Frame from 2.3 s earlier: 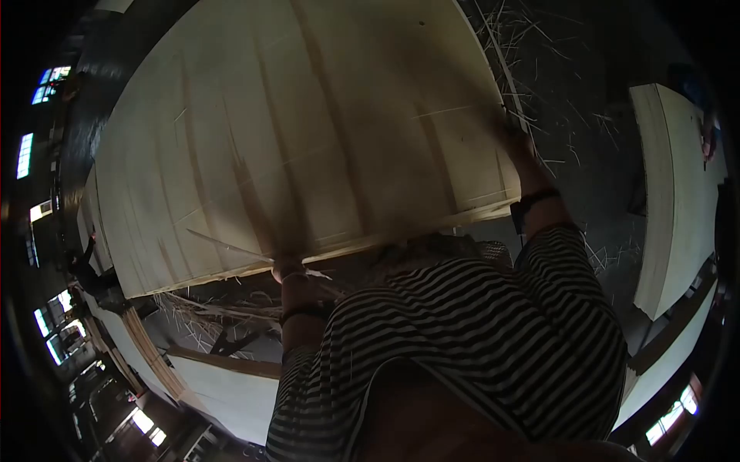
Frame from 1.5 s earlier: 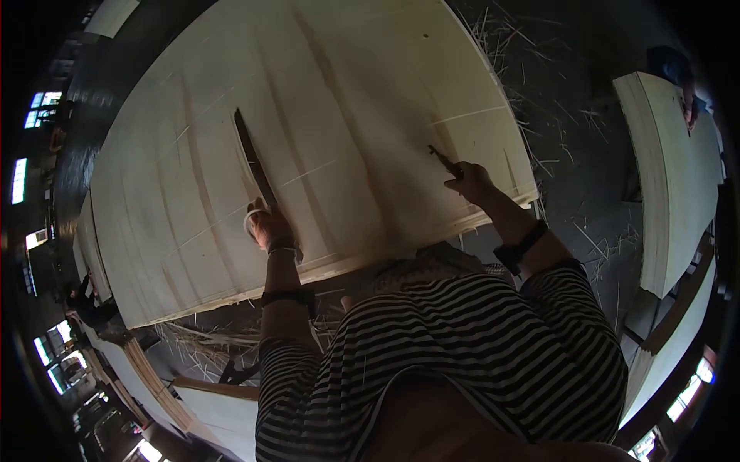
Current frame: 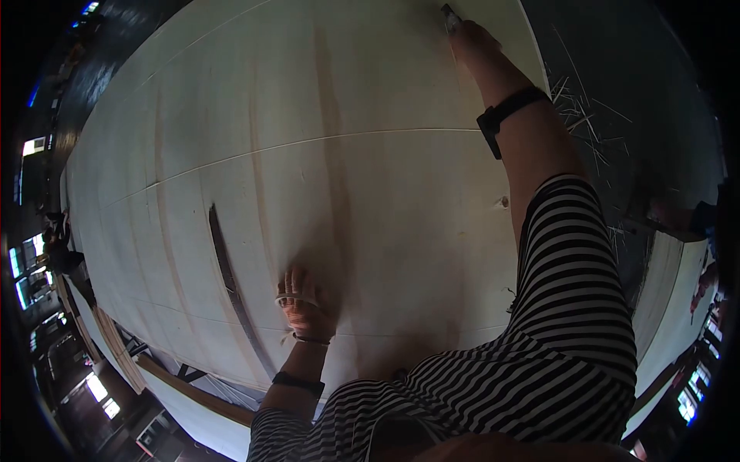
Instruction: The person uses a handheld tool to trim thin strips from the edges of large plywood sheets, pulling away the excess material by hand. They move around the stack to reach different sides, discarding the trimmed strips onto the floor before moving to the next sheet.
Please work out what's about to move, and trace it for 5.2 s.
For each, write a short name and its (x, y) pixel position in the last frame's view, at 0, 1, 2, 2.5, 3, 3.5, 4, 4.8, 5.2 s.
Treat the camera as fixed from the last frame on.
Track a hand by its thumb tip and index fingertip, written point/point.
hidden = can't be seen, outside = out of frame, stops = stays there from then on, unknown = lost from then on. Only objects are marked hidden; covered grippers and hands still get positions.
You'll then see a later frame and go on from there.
hand knife with taped handle: (452, 22) (459, 54) (373, 88) (440, 5) (464, 19) (473, 7) (467, 30) (413, 0) (357, 29)
right hand: (455, 32)/(463, 35) (458, 70)/(467, 77) (389, 83)/(392, 73) (417, 14)/(432, 14) (455, 44)/(475, 44) (450, 16)/(466, 14) (457, 44)/(471, 41) (395, 17)/(400, 7) (371, 28)/(377, 15)

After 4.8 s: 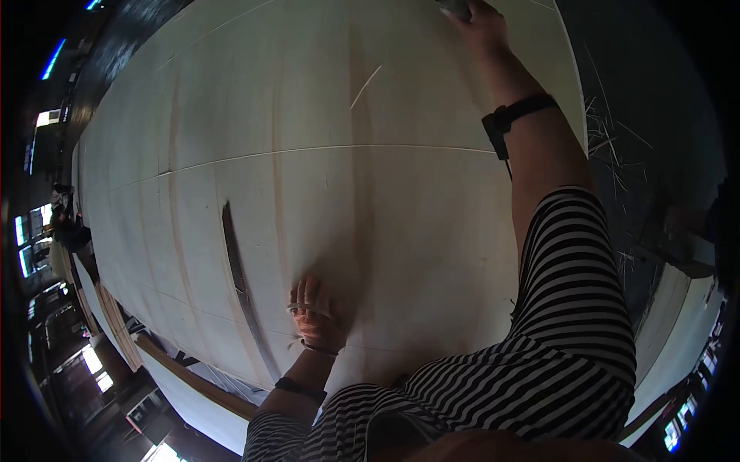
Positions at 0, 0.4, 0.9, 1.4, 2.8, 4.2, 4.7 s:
hand knife with taped handle: (458, 8) (395, 32) (452, 72) (405, 307) (222, 353) (219, 329) (218, 336)
long tapered veneer strip: (242, 286) (242, 286) (242, 286) (242, 286) (222, 299) (153, 237) (146, 235)
left hand: (339, 303)/(326, 284) (337, 304)/(325, 285) (336, 303)/(326, 285) (335, 312)/(322, 292) (204, 345)/(201, 332) (165, 261)/(157, 245) (153, 277)/(150, 264)
right hand: (437, 24)/(443, 13) (410, 32)/(417, 20) (443, 85)/(455, 74) (390, 323)/(410, 315) (221, 363)/(229, 358) (217, 338)/(231, 340) (211, 339)/(228, 343)

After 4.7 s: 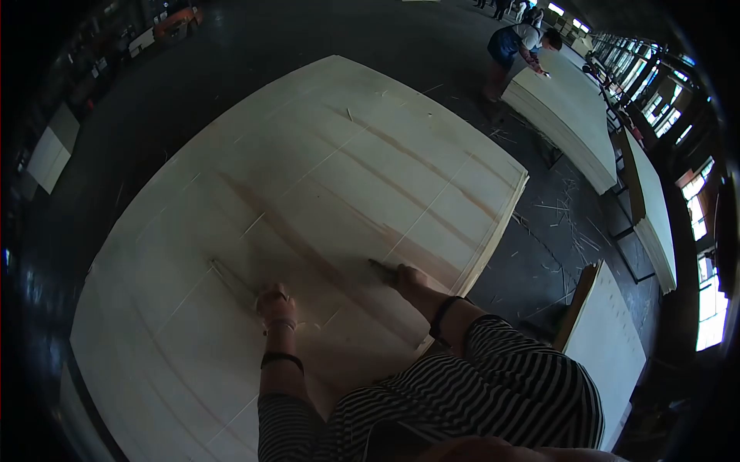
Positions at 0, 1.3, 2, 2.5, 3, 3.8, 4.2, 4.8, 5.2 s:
hand knife with taped handle: (387, 273) (299, 249) (252, 245) (272, 265) (316, 312) (288, 228) (281, 229) (287, 272) (268, 264)
long tapered veneer strip: (247, 296) (250, 329) stops
long thin wood sliver: hidden hidden hidden hidden hidden hidden (304, 307) (272, 275) (272, 275)
left hand: (288, 300)/(278, 288) (273, 271)/(268, 268) (253, 246)/(245, 238) (272, 264)/(265, 253) (316, 310)/(304, 297) (277, 291)/(274, 292) (277, 282)/(274, 284) (243, 274)/(252, 275) (265, 262)/(262, 255)
right hand: (386, 283)/(399, 275) (297, 254)/(298, 260) (256, 256)/(259, 256) (272, 273)/(273, 268) (319, 317)/(319, 313) (276, 239)/(283, 237) (267, 237)/(275, 242) (290, 276)/(291, 273) (270, 271)/(270, 273)

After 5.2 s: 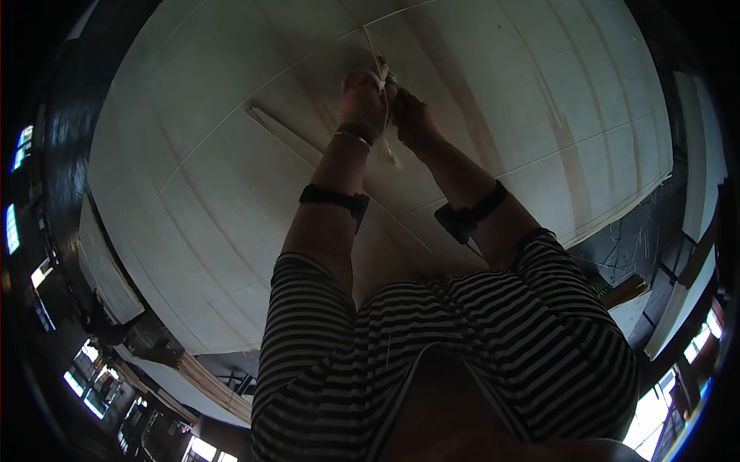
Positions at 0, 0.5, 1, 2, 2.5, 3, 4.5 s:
hand knife with taped handle: (392, 85) (415, 135) (451, 205) (461, 75) (493, 93) (443, 189) (314, 313)
long tapered veneer strip: (314, 161) (314, 161) (314, 161) (314, 161) (314, 161) (314, 161) (289, 255)
long thin wood sliver: (383, 98) (383, 98) (383, 98) (399, 113) (391, 116) (402, 119) hidden
left hand: (391, 84)/(386, 69) (417, 133)/(410, 111) (449, 212)/(446, 186) (403, 124)/(393, 122) (404, 123)/(393, 126) (421, 116)/(424, 120) (298, 332)/(303, 330)
right hand: (392, 98)/(388, 99) (416, 143)/(414, 134) (453, 221)/(453, 205) (436, 84)/(449, 86) (467, 91)/(469, 104) (442, 205)/(445, 186) (317, 333)/(322, 320)

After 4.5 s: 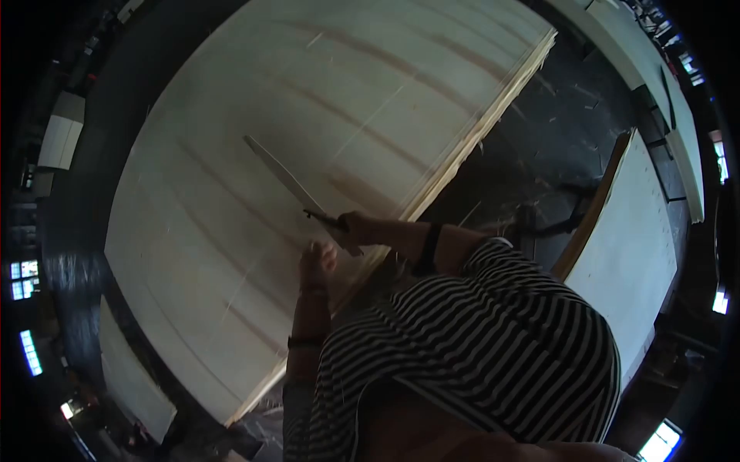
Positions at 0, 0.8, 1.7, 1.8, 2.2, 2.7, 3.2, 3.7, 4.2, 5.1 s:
hand knife with taped handle: (330, 222) (400, 182) (301, 296) (286, 314) (257, 348) (210, 262) (172, 252) (172, 243) (182, 260) (197, 256)
long tapered veneer strip: (297, 191) (247, 301) (220, 299) (213, 306) (211, 318) (194, 305) stops
left hand: (317, 243)/(322, 245) (289, 335)/(286, 335) (246, 336)/(243, 338) (235, 341)/(233, 343) (216, 344)/(217, 347) (144, 321)/(144, 319) (163, 255)/(162, 249) (170, 244)/(168, 234) (179, 260)/(176, 251) (191, 291)/(191, 286)
right hand: (339, 246)/(341, 237) (404, 195)/(411, 176) (313, 307)/(309, 285) (298, 323)/(292, 301) (267, 352)/(255, 341) (205, 264)/(213, 265) (175, 263)/(178, 261) (174, 252)/(177, 247) (185, 271)/(187, 263) (196, 268)/(202, 265)

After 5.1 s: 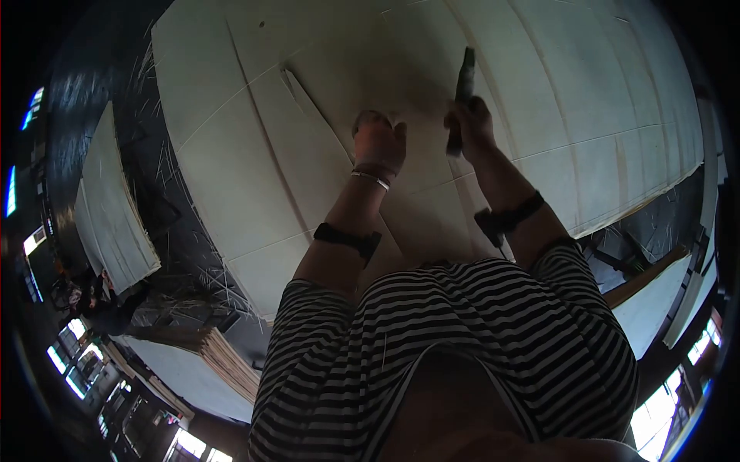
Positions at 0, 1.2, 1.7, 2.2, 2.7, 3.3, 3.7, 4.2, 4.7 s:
hand knife with taped handle: (464, 89) (438, 28) (423, 31) hidden hidden (435, 4) (430, 8) (434, 9) (451, 15)
left hand: (404, 127)/(396, 116) (397, 90)/(390, 84) (407, 89)/(404, 89) (372, 98)/(369, 94) (370, 99)/(367, 94) (370, 98)/(367, 95) (399, 45)/(384, 41) (405, 28)/(386, 34) (359, 59)/(361, 64)
right hand: (451, 103)/(455, 103) (415, 31)/(422, 42) (403, 44)/(414, 54) unknown

